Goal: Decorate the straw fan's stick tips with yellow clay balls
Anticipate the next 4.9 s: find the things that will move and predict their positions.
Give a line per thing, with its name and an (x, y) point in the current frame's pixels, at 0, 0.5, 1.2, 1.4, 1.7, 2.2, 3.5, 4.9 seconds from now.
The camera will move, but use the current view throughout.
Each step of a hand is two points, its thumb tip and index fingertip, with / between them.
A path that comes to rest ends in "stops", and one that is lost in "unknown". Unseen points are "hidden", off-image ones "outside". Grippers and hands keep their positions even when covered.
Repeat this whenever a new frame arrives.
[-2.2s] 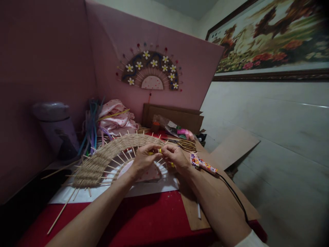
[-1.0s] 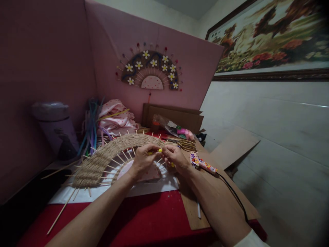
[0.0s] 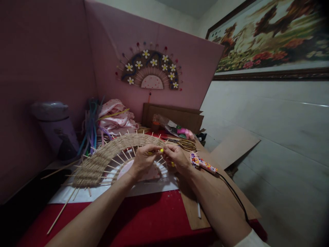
left hand: (162, 152)/(163, 150) (162, 152)/(162, 150) (162, 153)/(163, 149) (161, 151)/(162, 149) (161, 152)/(163, 148) (161, 152)/(162, 150) (153, 144)/(154, 143) (155, 143)/(157, 143)
right hand: (163, 146)/(164, 155) (163, 146)/(164, 154) (162, 147)/(165, 155) (163, 145)/(163, 154) (162, 147)/(164, 155) (162, 147)/(163, 155) (175, 138)/(173, 146) (175, 137)/(173, 145)

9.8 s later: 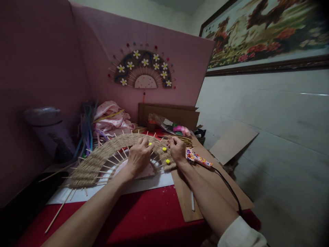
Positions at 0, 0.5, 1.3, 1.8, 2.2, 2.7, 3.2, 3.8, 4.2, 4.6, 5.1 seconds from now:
left hand: (151, 149)/(155, 145) (159, 156)/(166, 149) (159, 151)/(162, 149) (159, 149)/(162, 148) (158, 149)/(165, 148) (162, 151)/(166, 150) (154, 141)/(158, 136) (144, 148)/(143, 141) (150, 154)/(150, 144) (151, 153)/(150, 150) (151, 154)/(151, 152)
right hand: (170, 135)/(168, 143) (172, 136)/(169, 141) (172, 135)/(169, 142) (173, 135)/(169, 142) (172, 134)/(169, 142) (172, 135)/(169, 142) (172, 135)/(168, 143) (160, 143)/(159, 145) (148, 158)/(146, 153) (149, 157)/(149, 155) (150, 156)/(149, 156)

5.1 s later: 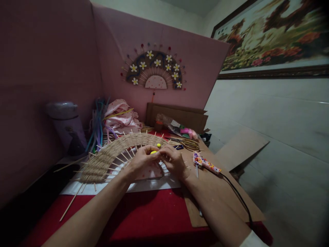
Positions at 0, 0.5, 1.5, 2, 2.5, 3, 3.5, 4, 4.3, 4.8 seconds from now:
lump of yellow clay: (154, 152) (154, 152) (155, 152) (152, 152) (147, 153) (147, 153) (148, 154) (146, 157) (147, 156) (147, 161)
left hand: (161, 154)/(160, 152) (161, 154)/(159, 152) (158, 147)/(155, 147) (161, 152)/(158, 154) (154, 148)/(156, 145) (159, 149)/(155, 155) (159, 147)/(156, 155) (157, 149)/(159, 146) (155, 143)/(158, 151) (160, 150)/(154, 157)
right hand: (159, 156)/(158, 156) (159, 156)/(158, 155) (159, 156)/(159, 148) (161, 155)/(159, 155) (166, 147)/(167, 149) (159, 155)/(160, 153) (160, 154)/(159, 151) (162, 151)/(162, 149) (159, 154)/(161, 154) (160, 155)/(158, 152)

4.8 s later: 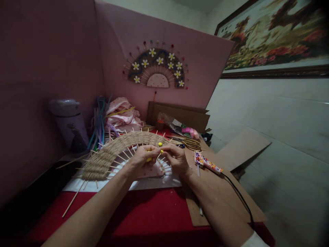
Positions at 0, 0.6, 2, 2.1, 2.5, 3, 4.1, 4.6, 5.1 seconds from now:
lump of yellow clay: (149, 159) (152, 159) (153, 161) (153, 162) (153, 162) (153, 162) (149, 152) (151, 151) (150, 160)
left hand: (162, 149)/(156, 155) (160, 145)/(158, 157) (164, 151)/(161, 155) (164, 151)/(161, 156) (164, 151)/(160, 156) (163, 153)/(159, 156) (152, 148)/(154, 147) (154, 147)/(157, 144) (160, 145)/(160, 153)

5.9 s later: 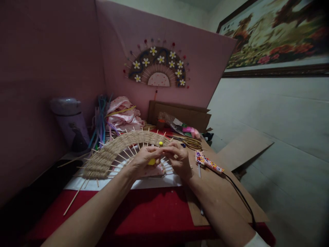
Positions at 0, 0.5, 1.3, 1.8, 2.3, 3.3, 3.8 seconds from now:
lump of yellow clay: (152, 161) (152, 160) (152, 161) (152, 161) (139, 147) stops
tiny yellow clay ball: hidden (162, 151) (163, 151) (164, 151) (143, 134) hidden hidden
floral-patterned glue gun: (208, 163) (208, 163) (208, 163) (208, 163) (208, 163) (204, 161) (220, 138)
left hand: (164, 149)/(160, 157) (162, 145)/(160, 155) (164, 149)/(160, 156) (164, 149)/(160, 156) (143, 131)/(143, 138) (148, 137)/(144, 137) (147, 135)/(144, 139)
right hand: (164, 152)/(161, 150) (163, 153)/(162, 152) (162, 153)/(161, 152) (162, 153)/(161, 151) (169, 147)/(167, 145) (206, 165)/(199, 157) (213, 145)/(215, 145)

